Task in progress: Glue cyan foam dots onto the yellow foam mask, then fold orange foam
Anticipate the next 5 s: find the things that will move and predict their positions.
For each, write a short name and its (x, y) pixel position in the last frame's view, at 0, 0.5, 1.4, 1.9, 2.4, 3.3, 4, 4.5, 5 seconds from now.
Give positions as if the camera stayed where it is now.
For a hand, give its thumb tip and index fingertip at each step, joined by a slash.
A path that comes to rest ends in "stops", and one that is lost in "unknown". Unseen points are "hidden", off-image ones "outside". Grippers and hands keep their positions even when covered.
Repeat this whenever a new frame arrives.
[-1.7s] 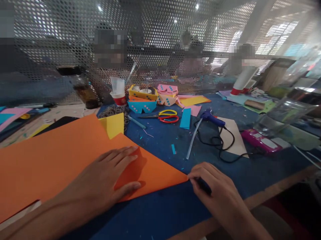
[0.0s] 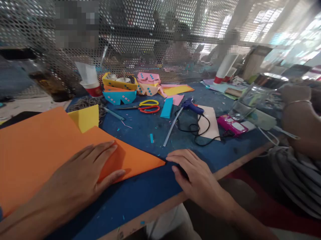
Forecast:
orange foam sheet: (113, 163) (108, 161) (71, 164) (78, 156) (82, 184) (101, 184) (105, 186) (94, 157) (87, 151)
left hand: (123, 168)/(118, 146) (119, 165)/(118, 145) (131, 177)/(138, 172) (111, 183)/(119, 167) (73, 156)/(75, 137) (92, 160)/(98, 149) (88, 154)/(91, 145) (92, 197)/(108, 172) unknown
right hand: (176, 166)/(166, 162) (165, 162)/(163, 165) (147, 174)/(143, 173) (152, 183)/(148, 185) (145, 194)/(142, 191) (110, 154)/(115, 149) (115, 154)/(119, 154) (118, 142)/(122, 144) (123, 110)/(124, 120)

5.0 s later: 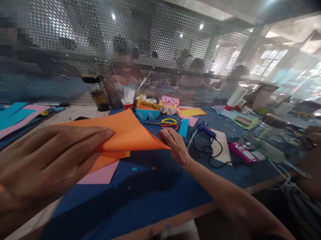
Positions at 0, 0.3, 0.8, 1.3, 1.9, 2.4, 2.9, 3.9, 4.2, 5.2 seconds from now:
orange foam sheet: (128, 155) (126, 152) (126, 147) (120, 149) (128, 164) (129, 163) (132, 161) (131, 161) (131, 161) (129, 164)
right hand: (162, 129)/(158, 136) (161, 130)/(156, 139) (157, 145)/(157, 146) (158, 157)/(154, 146) (164, 163)/(162, 163) (166, 165)/(163, 164) (166, 156)/(164, 155) (168, 165)/(164, 160) (170, 167)/(165, 161) (172, 167)/(165, 163)

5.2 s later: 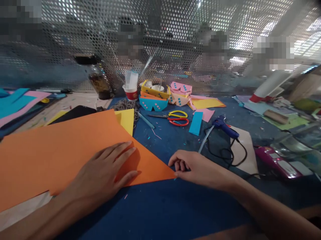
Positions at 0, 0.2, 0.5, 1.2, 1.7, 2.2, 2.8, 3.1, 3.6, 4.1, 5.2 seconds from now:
orange foam sheet: (128, 165) (129, 166) (128, 166) (133, 160) (132, 165) (134, 163) (132, 165) (132, 165) (132, 165) (133, 164) (117, 166)
left hand: (136, 170)/(135, 150) (136, 170)/(135, 149) (137, 173)/(136, 148) (141, 165)/(138, 150) (144, 174)/(138, 148) (145, 174)/(138, 150) (148, 178)/(140, 149) (148, 176)/(139, 149) (147, 177)/(140, 148) (146, 176)/(140, 148) (118, 181)/(125, 147)
right hand: (179, 173)/(170, 168) (178, 172)/(170, 168) (178, 172)/(170, 168) (178, 172)/(170, 168) (178, 172)/(170, 168) (177, 173)/(158, 172) (171, 184)/(162, 183) (163, 189)/(152, 182) (171, 190)/(163, 184) (193, 185)/(185, 182) (169, 173)/(158, 178)

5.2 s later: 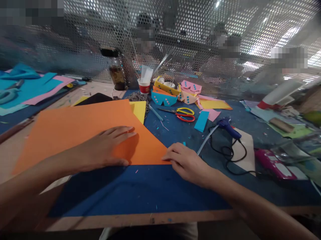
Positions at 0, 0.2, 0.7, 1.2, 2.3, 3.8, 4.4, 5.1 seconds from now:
orange foam sheet: (129, 147) (126, 146) (116, 143) (121, 143) (125, 131) (159, 169) stops
left hand: (129, 160)/(136, 133) (118, 159)/(127, 132) (97, 155)/(103, 129) (97, 153)/(102, 127) (141, 157)/(146, 154) (121, 119)/(120, 120) (121, 122)/(122, 127) (121, 122)/(121, 127)
right hand: (173, 159)/(163, 162) (173, 159)/(163, 162) (173, 159)/(162, 161) (170, 154)/(166, 151) (165, 159)/(166, 159) (165, 139)/(168, 141) (168, 139)/(168, 144) (164, 145)/(168, 148)

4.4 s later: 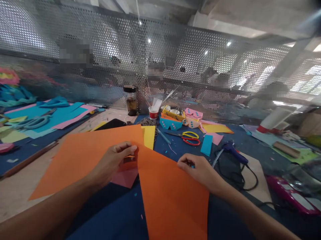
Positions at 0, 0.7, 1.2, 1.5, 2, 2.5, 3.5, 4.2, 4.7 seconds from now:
orange foam sheet: (173, 197) (171, 197) (171, 197) (172, 197) (172, 199) (174, 200) (174, 205) stops
right hand: (179, 163)/(178, 168) (175, 169)/(178, 172) (175, 170)/(179, 174) (175, 171)/(179, 175) (173, 172)/(176, 175) stops

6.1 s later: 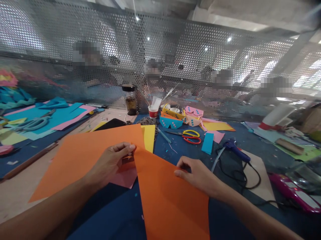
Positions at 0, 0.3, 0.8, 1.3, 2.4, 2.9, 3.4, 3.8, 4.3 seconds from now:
orange foam sheet: (173, 198) (173, 199) (172, 199) (165, 199) (164, 193) stops
left hand: (137, 146)/(134, 152) (137, 146)/(134, 151) (137, 145)/(134, 151) (132, 141)/(130, 145) (130, 140)/(127, 142) (130, 140)/(129, 142) (130, 139)/(130, 142) (128, 138)/(127, 142) (127, 138)/(126, 142)
right hand: (176, 172)/(178, 173) (176, 172)/(178, 173) (176, 171)/(178, 173) (175, 170)/(179, 172) (177, 162)/(178, 167) (179, 162)/(179, 167) stops

